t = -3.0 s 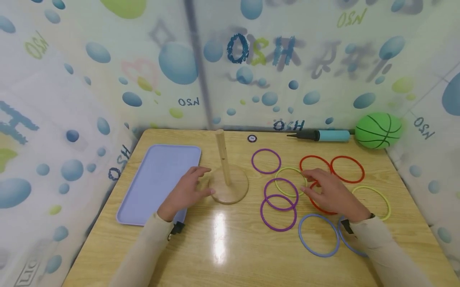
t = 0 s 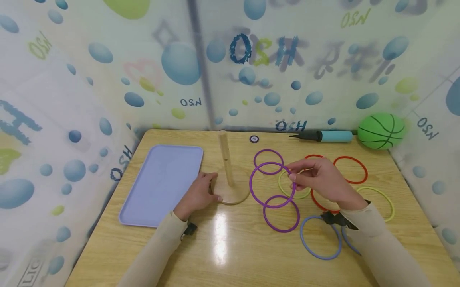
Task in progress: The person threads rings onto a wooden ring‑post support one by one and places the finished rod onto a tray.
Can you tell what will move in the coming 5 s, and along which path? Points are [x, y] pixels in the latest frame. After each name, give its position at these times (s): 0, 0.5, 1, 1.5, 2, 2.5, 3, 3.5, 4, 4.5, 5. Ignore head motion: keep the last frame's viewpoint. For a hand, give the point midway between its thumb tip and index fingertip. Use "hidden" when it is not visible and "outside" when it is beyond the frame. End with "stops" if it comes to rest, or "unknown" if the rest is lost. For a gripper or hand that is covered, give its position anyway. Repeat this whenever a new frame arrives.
purple plastic ring: [272, 185] [258, 171] [239, 146] [226, 147] [232, 160] [235, 175] [241, 180] stops
right hand: [284, 173] [274, 159] [257, 138] [241, 139] [244, 153] [244, 167] [249, 173] [255, 173] [264, 156] [270, 148] [272, 152]

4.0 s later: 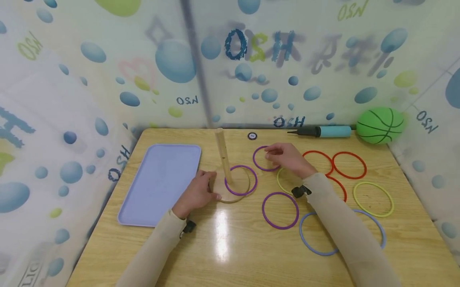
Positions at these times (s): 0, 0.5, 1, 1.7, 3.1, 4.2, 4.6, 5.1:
purple plastic ring: [267, 159] [267, 159] [268, 160] [267, 159] [261, 142] [233, 150] [236, 163] [240, 174]
right hand: [262, 154] [268, 145] [271, 149] [271, 150] [273, 131] [244, 140] [245, 153] [249, 164]

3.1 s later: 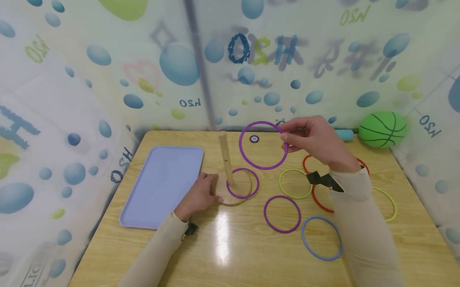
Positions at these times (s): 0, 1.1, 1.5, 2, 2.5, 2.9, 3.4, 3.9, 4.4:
purple plastic ring: [264, 145] [236, 153] [239, 165] [242, 176] [243, 181] stops
right hand: [276, 134] [246, 143] [248, 156] [251, 167] [250, 173] [255, 174] [265, 183] [270, 194] [272, 196]

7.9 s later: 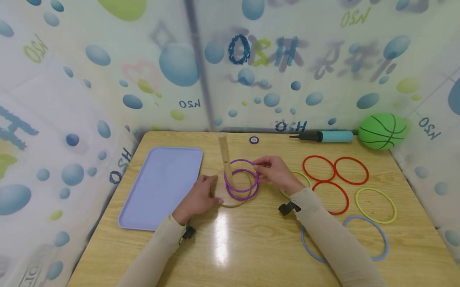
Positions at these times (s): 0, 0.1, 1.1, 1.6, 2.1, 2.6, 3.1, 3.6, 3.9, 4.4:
red plastic ring: [351, 171] [351, 171] [351, 171] [351, 171] [351, 171] [351, 171] [352, 171] [351, 172] [350, 171] [359, 161]
right hand: [250, 166] [249, 168] [257, 172] [287, 166] [321, 157] [347, 159] [361, 168] [360, 168] [361, 165] [370, 157]

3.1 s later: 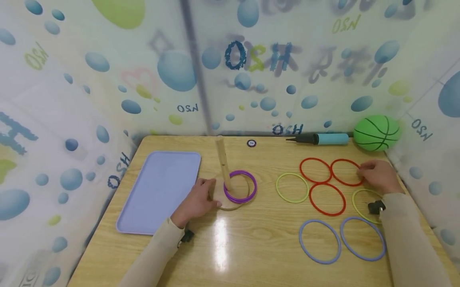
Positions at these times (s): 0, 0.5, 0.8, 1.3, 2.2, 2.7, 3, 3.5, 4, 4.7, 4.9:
red plastic ring: [347, 172] [346, 173] [346, 172] [354, 162] [334, 136] [291, 126] [258, 130] [229, 147] [236, 166] [240, 181] [241, 184]
right hand: [357, 169] [356, 170] [357, 166] [365, 158] [352, 131] [311, 120] [276, 122] [244, 139] [247, 158] [248, 171] [248, 175]

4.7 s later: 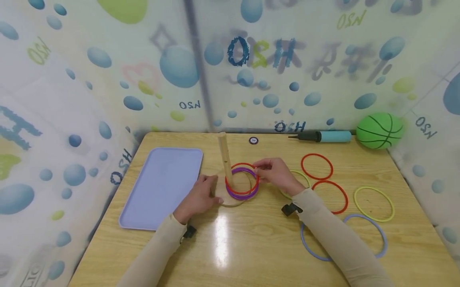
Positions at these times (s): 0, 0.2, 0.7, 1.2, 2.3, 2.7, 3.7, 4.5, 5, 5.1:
red plastic ring: [317, 167] [317, 167] [317, 167] [317, 167] [317, 167] [317, 167] [317, 161] [305, 149] [280, 136] [274, 135]
right hand: [250, 169] [250, 173] [251, 173] [268, 164] [324, 150] [325, 157] [324, 155] [316, 143] [297, 133] [290, 131]

